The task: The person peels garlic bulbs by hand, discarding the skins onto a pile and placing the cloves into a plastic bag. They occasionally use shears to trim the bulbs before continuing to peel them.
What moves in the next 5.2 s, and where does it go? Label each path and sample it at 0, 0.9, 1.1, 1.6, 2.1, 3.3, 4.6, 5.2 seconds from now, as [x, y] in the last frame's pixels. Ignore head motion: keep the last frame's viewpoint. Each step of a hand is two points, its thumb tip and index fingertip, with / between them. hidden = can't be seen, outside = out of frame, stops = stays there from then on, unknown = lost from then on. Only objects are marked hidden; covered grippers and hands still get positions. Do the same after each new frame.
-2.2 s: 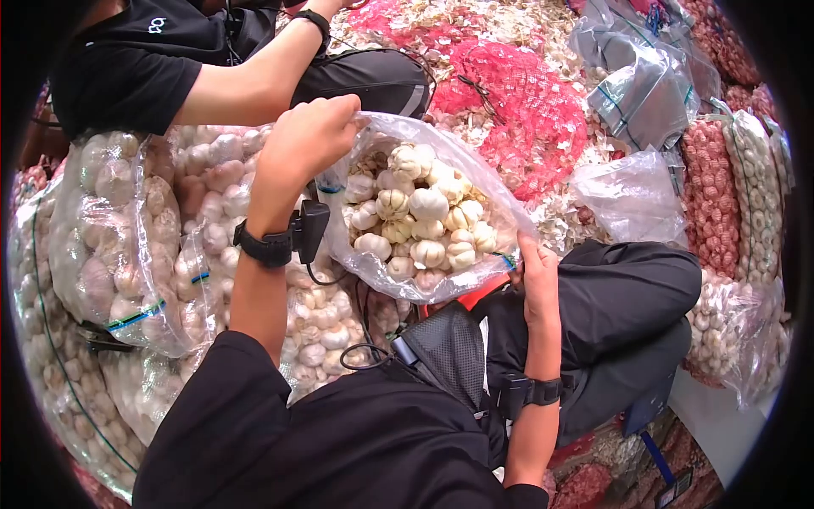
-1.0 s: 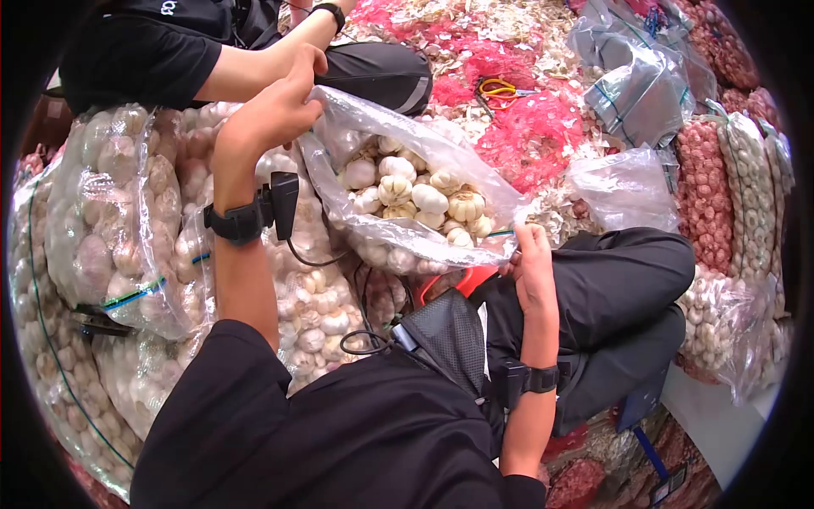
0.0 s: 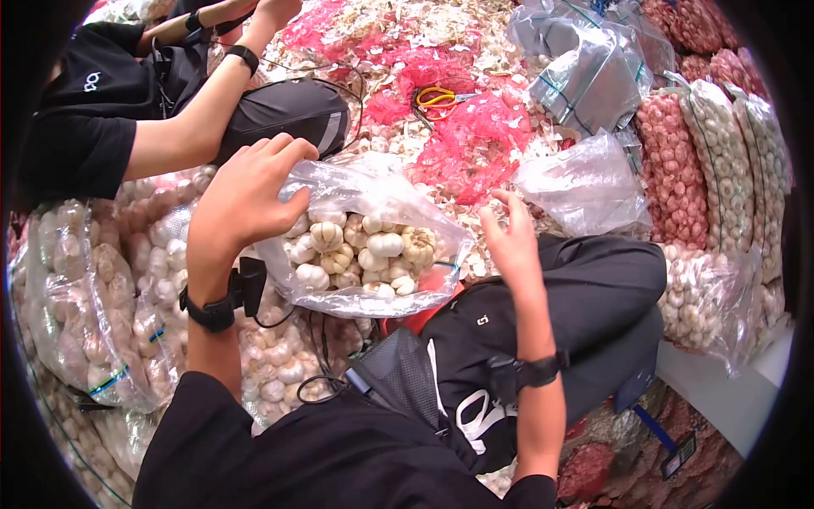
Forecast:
white garlic bulb: hidden hidden hidden hidden [490, 159] [483, 164] [516, 226] [510, 223]
left hand: [299, 190]/[306, 159] [317, 200]/[324, 157] [319, 200]/[325, 158] [322, 202]/[329, 162] [322, 203]/[327, 159] [331, 201]/[327, 169] [415, 258]/[419, 246] [424, 259]/[428, 245]
right hand: [485, 209]/[498, 193] [473, 157]/[476, 145] [479, 133]/[482, 119] [463, 163]/[469, 137] [460, 179]/[467, 161] [473, 174]/[483, 154] [521, 213]/[512, 203] [525, 211]/[524, 208]

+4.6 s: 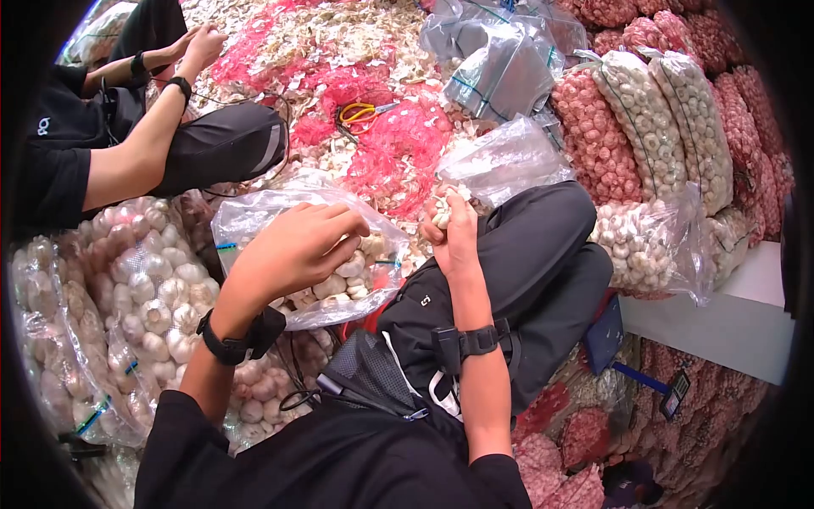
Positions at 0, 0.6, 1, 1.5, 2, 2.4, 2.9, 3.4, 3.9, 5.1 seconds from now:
white garlic bulb: [444, 209] [438, 206] [436, 202] [406, 218] [428, 218] [385, 216] [385, 212] [386, 217] [375, 218] [383, 231]
left hand: [356, 245]/[358, 235] [365, 247]/[366, 235] [384, 259]/[400, 231] [381, 244]/[374, 223] [372, 231]/[368, 220] [374, 234]/[363, 223] [369, 218]/[362, 218] [370, 219]/[371, 232] [362, 219]/[353, 226] [373, 241]/[364, 233]
right hand: [446, 196]/[437, 189] [449, 193]/[448, 191] [455, 191]/[442, 179] [425, 196]/[402, 195] [434, 195]/[423, 192] [396, 210]/[381, 207] [398, 220]/[400, 196] [385, 245]/[391, 208] [383, 230]/[386, 206] [392, 209]/[370, 231]

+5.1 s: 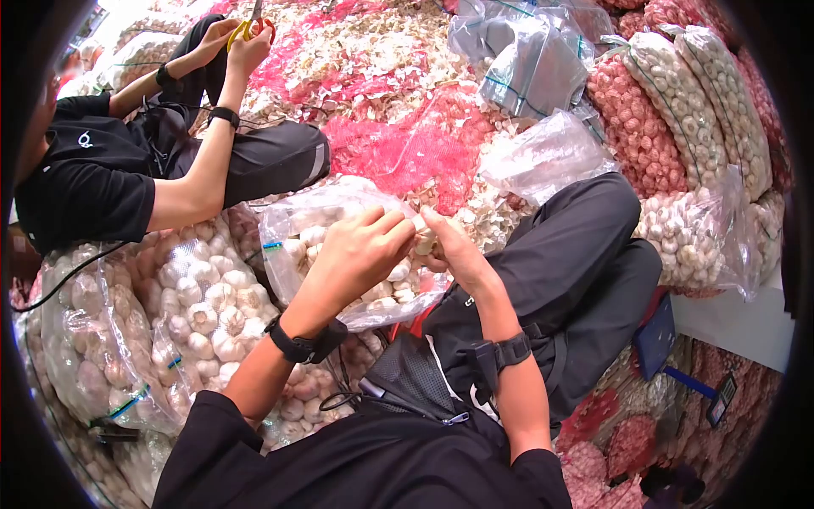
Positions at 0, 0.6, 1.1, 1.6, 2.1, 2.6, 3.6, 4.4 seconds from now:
white garlic bulb: [422, 233] [419, 221] [422, 230] [461, 213] [426, 227] [471, 217] [413, 230] [402, 239]
left hand: [411, 243]/[402, 235] [403, 230]/[390, 232] [411, 236]/[407, 226] [402, 214]/[394, 227] [404, 225]/[393, 220] [401, 219]/[390, 204] [415, 244]/[415, 209] [384, 216]/[379, 214]
right hand: [430, 212]/[411, 234] [427, 244]/[443, 215] [427, 210]/[406, 228] [472, 192]/[456, 205] [424, 213]/[416, 227] [483, 187]/[464, 187] [425, 218]/[398, 206] [411, 228]/[394, 241]

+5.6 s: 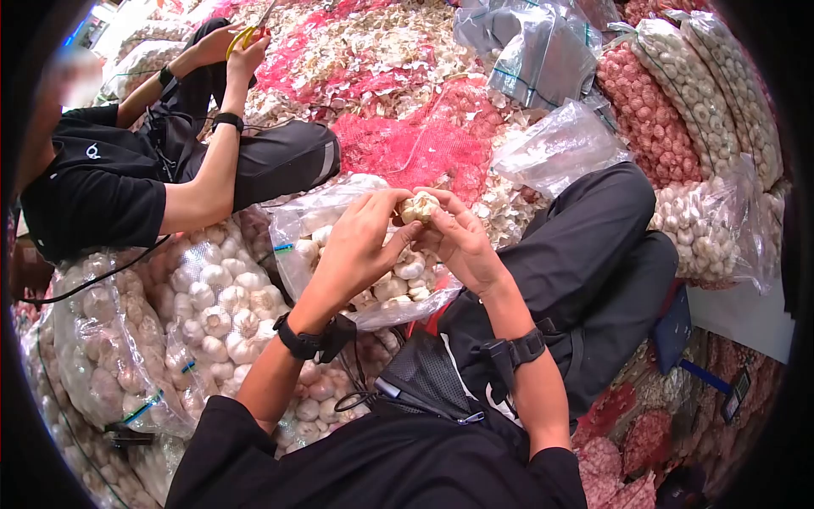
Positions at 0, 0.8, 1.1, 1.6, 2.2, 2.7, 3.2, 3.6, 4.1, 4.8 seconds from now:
white garlic bulb: [418, 207] [432, 212] [429, 218] [433, 222] [432, 227] [425, 236] [438, 223] [428, 221] [428, 215] [435, 231]
left hand: [415, 227]/[410, 198] [419, 227]/[411, 209] [409, 224]/[406, 212] [419, 230]/[417, 219] [418, 236]/[408, 221] [410, 241]/[408, 225] [405, 207]/[409, 203] [419, 229]/[424, 194] [420, 232]/[417, 204] [420, 240]/[416, 226]
right hand: [438, 211]/[418, 192] [442, 210]/[443, 198] [435, 218]/[437, 206] [445, 213]/[432, 201] [439, 214]/[428, 206] [428, 215]/[416, 221] [456, 203]/[421, 207] [441, 215]/[428, 202] [435, 218]/[429, 194] [419, 225]/[412, 209]

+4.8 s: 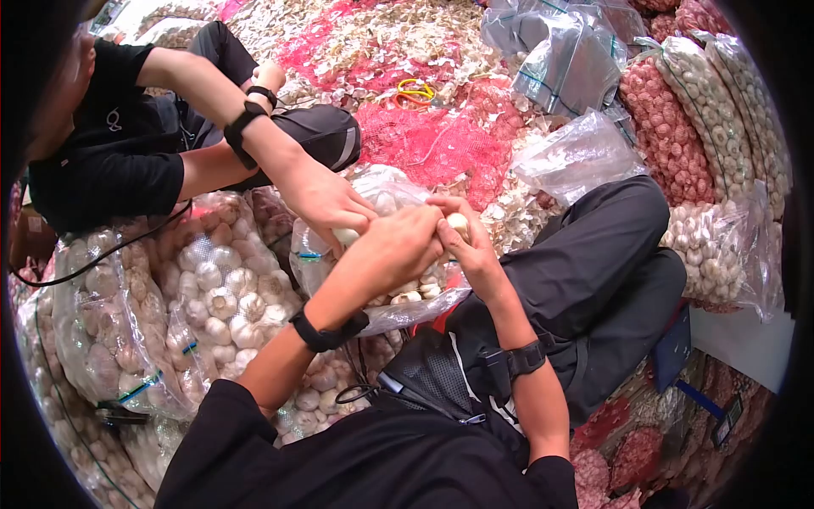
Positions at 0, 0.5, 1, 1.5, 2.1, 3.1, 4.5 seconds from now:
white garlic bulb: [454, 229] [440, 236] [437, 248] [440, 252] [437, 248] [438, 249] [445, 239]
left hand: [439, 237]/[436, 223] [440, 247]/[422, 230] [442, 263]/[417, 243] [446, 270]/[420, 245] [445, 260]/[415, 243] [445, 263]/[416, 248] [446, 255]/[427, 250]
right hand: [439, 222]/[433, 204] [447, 212]/[437, 233] [450, 225]/[444, 250] [447, 229]/[438, 254] [440, 223]/[427, 243] [440, 226]/[435, 247] [449, 215]/[438, 228]

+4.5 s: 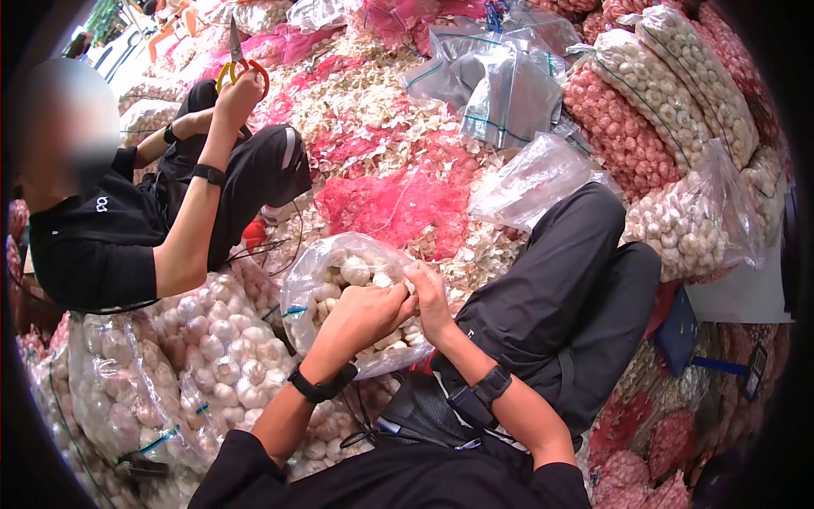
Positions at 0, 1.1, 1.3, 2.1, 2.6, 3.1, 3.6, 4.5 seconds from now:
left hand: [412, 303]/[395, 301] [403, 287]/[393, 273] [397, 284]/[396, 272] [403, 278]/[400, 256] [406, 289]/[399, 264] [402, 290]/[391, 273] [404, 295]/[388, 279] [396, 291]/[383, 283]
right hand: [409, 267]/[403, 281] [410, 265]/[397, 270] [408, 266]/[392, 274] [412, 261]/[391, 274] [417, 258]/[394, 267] [417, 260]/[394, 271] [414, 260]/[393, 270] [411, 259]/[400, 286]

